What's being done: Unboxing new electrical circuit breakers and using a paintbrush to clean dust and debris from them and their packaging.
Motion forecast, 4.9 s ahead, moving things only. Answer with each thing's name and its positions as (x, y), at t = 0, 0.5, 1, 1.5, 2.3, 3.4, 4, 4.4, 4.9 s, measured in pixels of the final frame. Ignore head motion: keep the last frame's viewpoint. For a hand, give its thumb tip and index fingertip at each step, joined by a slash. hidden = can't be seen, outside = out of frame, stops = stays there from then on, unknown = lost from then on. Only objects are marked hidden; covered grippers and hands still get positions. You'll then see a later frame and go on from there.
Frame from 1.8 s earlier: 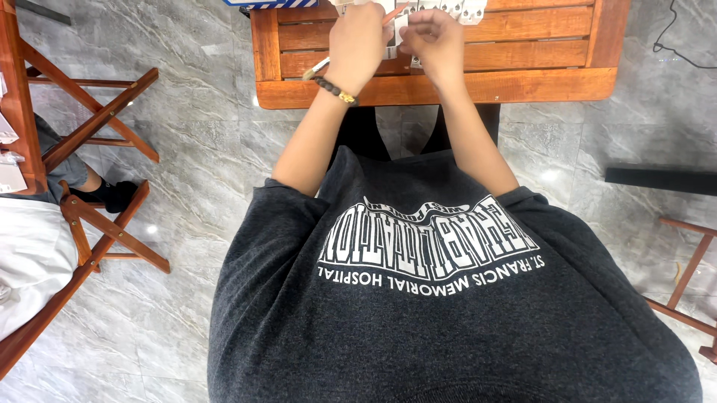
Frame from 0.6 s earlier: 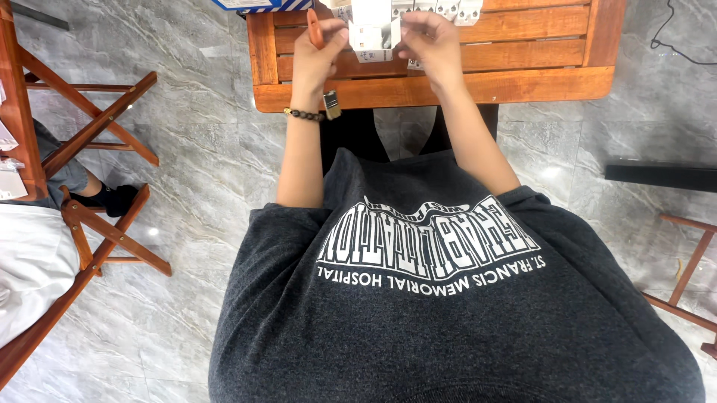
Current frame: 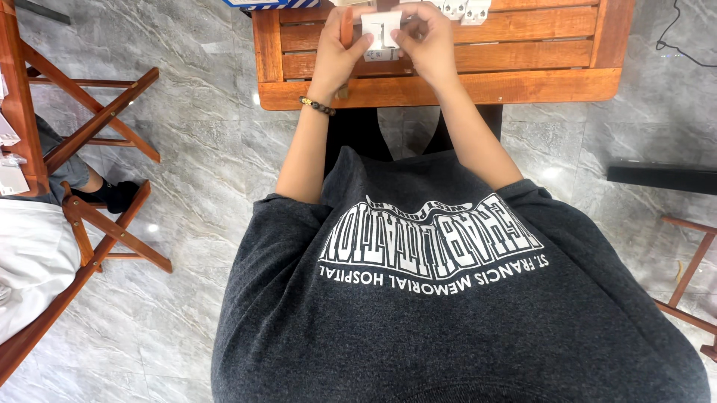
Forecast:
orange-handled paintbrush: (345, 50) (340, 62) (331, 64) (328, 69) (341, 66) (374, 57) (442, 82) (435, 77) (423, 78)
small white circuit breaker box: (381, 32) (380, 38) (379, 39) (380, 42) (383, 40) (463, 29) stops
left hand: (373, 34)/(375, 10) (367, 53)/(375, 32) (364, 48)/(372, 32) (368, 52)/(373, 36) (375, 53)/(375, 38) (380, 29)/(379, 42) (469, 74)/(441, 101) (459, 67)/(419, 93) (446, 66)/(428, 89)
right hand: (389, 30)/(392, 13) (403, 32)/(392, 32) (392, 44)/(388, 36) (395, 46)/(392, 44) (401, 59)/(393, 45) (493, 1)/outside (489, 0)/(453, 4) (484, 4)/(449, 7) (483, 5)/(448, 9)

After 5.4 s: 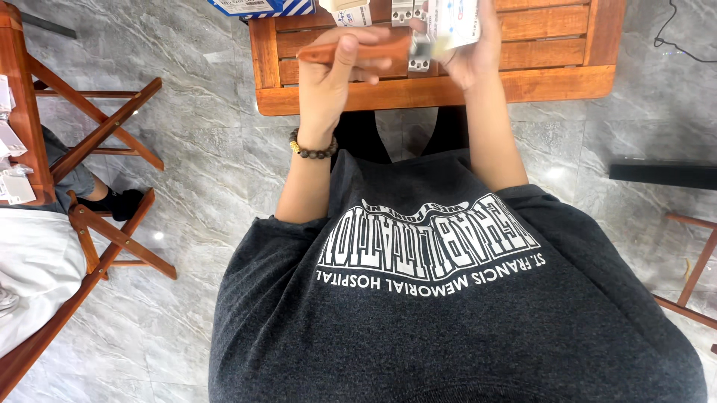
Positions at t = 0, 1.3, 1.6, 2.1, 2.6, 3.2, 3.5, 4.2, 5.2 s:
orange-handled paintbrush: (372, 49) (389, 87) (364, 50) (374, 59) (395, 41) (430, 79) (417, 49) (396, 80) (408, 82)
small white circuit breaker box: (455, 20) (449, 26) (451, 22) (430, 32) (434, 31) (444, 29) (448, 34) (457, 24) (458, 22)
left hand: (351, 37)/(376, 41) (400, 53)/(412, 89) (428, 36)/outside (428, 64)/outside (415, 32)/(410, 16) (440, 72)/(442, 73) (430, 65)/(432, 54) (398, 58)/(391, 70) (414, 78)/(424, 79)
right hand: outside outside/(438, 13) (461, 5)/(427, 12) outside (459, 0)/outside outside/(429, 1) (470, 2)/(442, 6) outside outside

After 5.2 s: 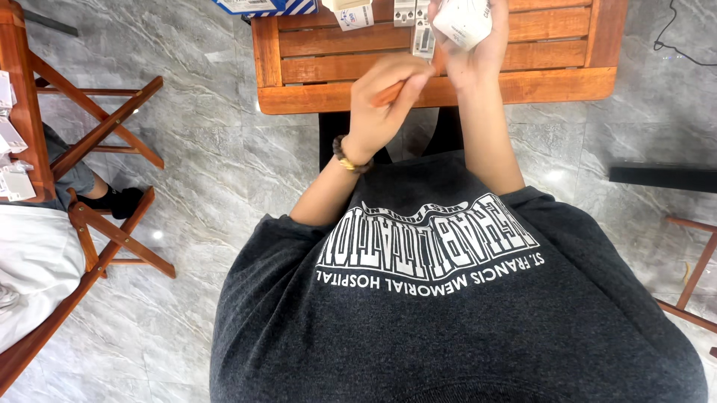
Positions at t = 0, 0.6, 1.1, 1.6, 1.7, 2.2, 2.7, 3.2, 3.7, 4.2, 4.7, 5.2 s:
orange-handled paintbrush: (412, 79) (384, 48) (339, 29) (331, 40) (332, 41) (335, 45) (317, 47) (330, 49) (377, 96) (389, 96) (370, 89) (412, 90)
small white circuit breaker box: (463, 21) (428, 28) (425, 31) (469, 23) (481, 17) (541, 17) (546, 12) (547, 24) stops
white circuit breaker: (423, 41) (423, 41) (423, 41) (423, 41) (423, 41) (423, 41) (423, 41) (423, 41) (427, 32) (438, 17) outside outside
left hand: (419, 76)/(428, 77) (392, 28)/(398, 34) (355, 7)/(364, 13) (317, 22)/(338, 31) (317, 22)/(339, 31) (321, 26)/(341, 37) (296, 27)/(328, 35) (339, 41)/(347, 39) (433, 68)/(411, 49) (441, 63)/(419, 52) (376, 70)/(388, 60) (433, 100)/(421, 103)
right hand: outside (414, 38)/(429, 1) (411, 49)/(427, 5) (498, 17)/outside (501, 23)/outside (520, 21)/outside (525, 22)/outside (525, 17)/outside (448, 52)/(441, 37) (448, 34)/(431, 26) (503, 8)/(454, 6) (486, 7)/(461, 6)

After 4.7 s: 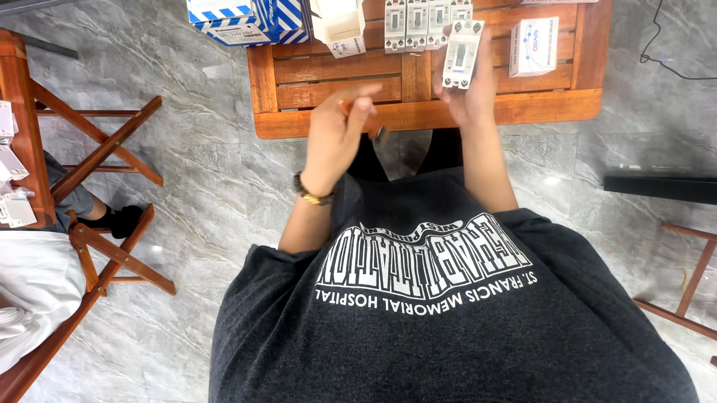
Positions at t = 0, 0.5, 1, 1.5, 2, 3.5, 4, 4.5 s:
orange-handled paintbrush: (361, 115) (401, 119) (413, 126) (400, 115) (391, 118) (385, 94) (382, 98) (372, 108)
white circuit breaker: (462, 55) (442, 63) (442, 67) (438, 92) (439, 105) (413, 104) (415, 102) (423, 93)
left hand: (366, 98)/(379, 86) (421, 130)/(411, 131) (427, 140)/(422, 141) (398, 128)/(410, 124) (380, 125)/(392, 138) (378, 87)/(391, 105) (377, 93)/(377, 116) (378, 108)/(374, 112)
right hand: (488, 34)/(442, 32) (472, 34)/(449, 31) (474, 35)/(451, 36) (480, 39)/(427, 45) (478, 42)/(424, 49) (456, 62)/(430, 54) (452, 64)/(430, 68) (468, 42)/(426, 51)

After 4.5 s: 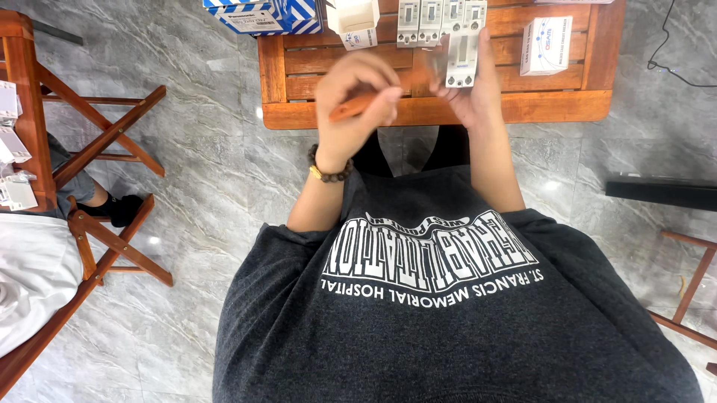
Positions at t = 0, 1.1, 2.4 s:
orange-handled paintbrush: (390, 92) (422, 132) (420, 120)
left hand: (396, 91)/(391, 96) (433, 116)/(409, 140) (426, 95)/(400, 126)
right hand: (485, 31)/(441, 41) (500, 25)/(446, 37) (495, 34)/(451, 17)

